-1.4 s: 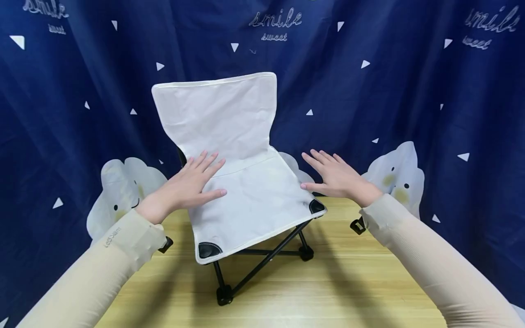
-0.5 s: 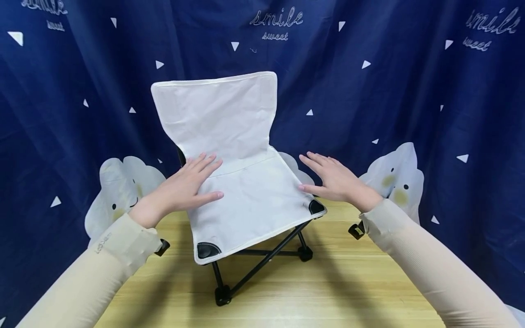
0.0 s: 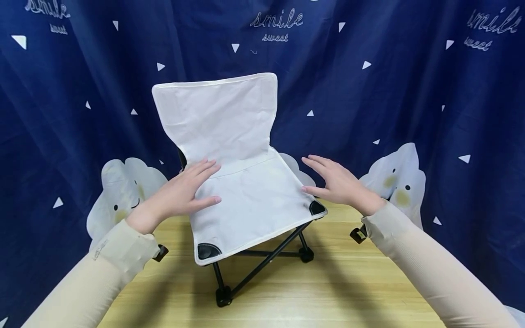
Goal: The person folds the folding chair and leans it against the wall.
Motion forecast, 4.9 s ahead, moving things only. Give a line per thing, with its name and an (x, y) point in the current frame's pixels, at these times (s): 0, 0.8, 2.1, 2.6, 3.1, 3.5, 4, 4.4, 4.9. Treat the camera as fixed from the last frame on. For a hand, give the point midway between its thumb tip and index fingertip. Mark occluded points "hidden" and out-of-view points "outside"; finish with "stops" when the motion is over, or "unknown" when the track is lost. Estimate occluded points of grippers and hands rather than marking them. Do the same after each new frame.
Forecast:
left hand: (217, 183) (215, 188) (213, 198) (215, 207) (214, 214) (213, 219) (213, 225) (214, 233) (212, 242)
right hand: (303, 174) (304, 178) (306, 186) (311, 189) (311, 193) (311, 196) (311, 200) (312, 204) (312, 210)

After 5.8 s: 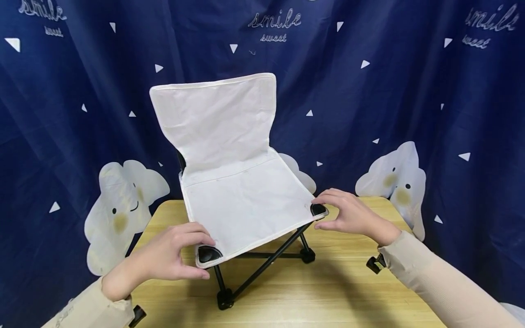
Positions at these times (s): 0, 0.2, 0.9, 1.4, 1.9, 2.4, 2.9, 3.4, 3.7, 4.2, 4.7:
left hand: (211, 264) (211, 266) (209, 271) (209, 267) (209, 265) (209, 265) (210, 265) (213, 259) (213, 256) (216, 252) (219, 246)

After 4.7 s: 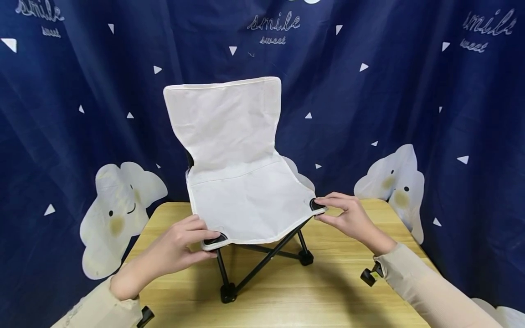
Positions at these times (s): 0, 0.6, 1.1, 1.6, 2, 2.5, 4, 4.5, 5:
white folding chair with black legs: (244, 186) (247, 185) (250, 184) (251, 185) (252, 185) (254, 184) (255, 184) (256, 183) (259, 182)
left hand: (218, 249) (223, 241) (226, 236) (230, 232) (230, 231) (234, 225) (232, 219) (234, 215) (238, 212)
right hand: (315, 211) (315, 207) (316, 205) (315, 203) (315, 202) stops

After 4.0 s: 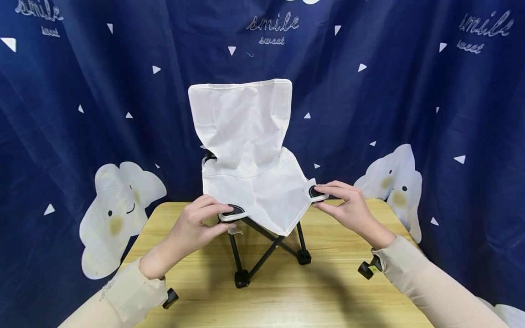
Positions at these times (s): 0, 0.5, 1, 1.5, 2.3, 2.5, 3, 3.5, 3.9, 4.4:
white folding chair with black legs: (254, 184) (256, 183) (258, 182) (261, 182) (265, 182) (266, 182) (267, 182) (269, 182) stops
left hand: (231, 219) (234, 215) (238, 212) (242, 209) (248, 204) (250, 203) (253, 201) (256, 198) (258, 197) (261, 197)

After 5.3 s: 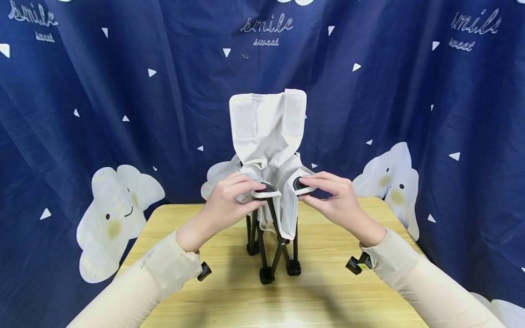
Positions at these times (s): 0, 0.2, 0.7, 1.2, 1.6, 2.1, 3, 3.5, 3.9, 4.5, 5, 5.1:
left hand: (264, 196) (265, 197) (268, 196) (271, 195) (271, 195) (270, 195) (266, 193) (266, 195) (258, 195) (249, 201) (249, 211) (249, 214)
right hand: (300, 190) (298, 191) (297, 192) (296, 192) (295, 192) (294, 193) (291, 194) (293, 194) (300, 191) (308, 197) (307, 205) (307, 207)

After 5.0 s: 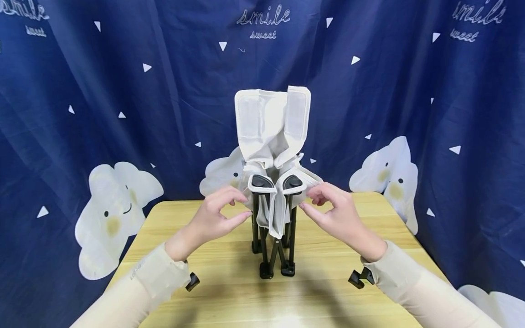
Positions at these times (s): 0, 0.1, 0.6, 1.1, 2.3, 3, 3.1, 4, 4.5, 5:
left hand: (246, 209) (246, 211) (249, 224) (250, 234) (259, 252) (261, 256) (261, 258) (265, 261) stops
right hand: (305, 202) (304, 204) (300, 215) (297, 227) (287, 250) (288, 257) (289, 258) (289, 258) (287, 256) (284, 255)

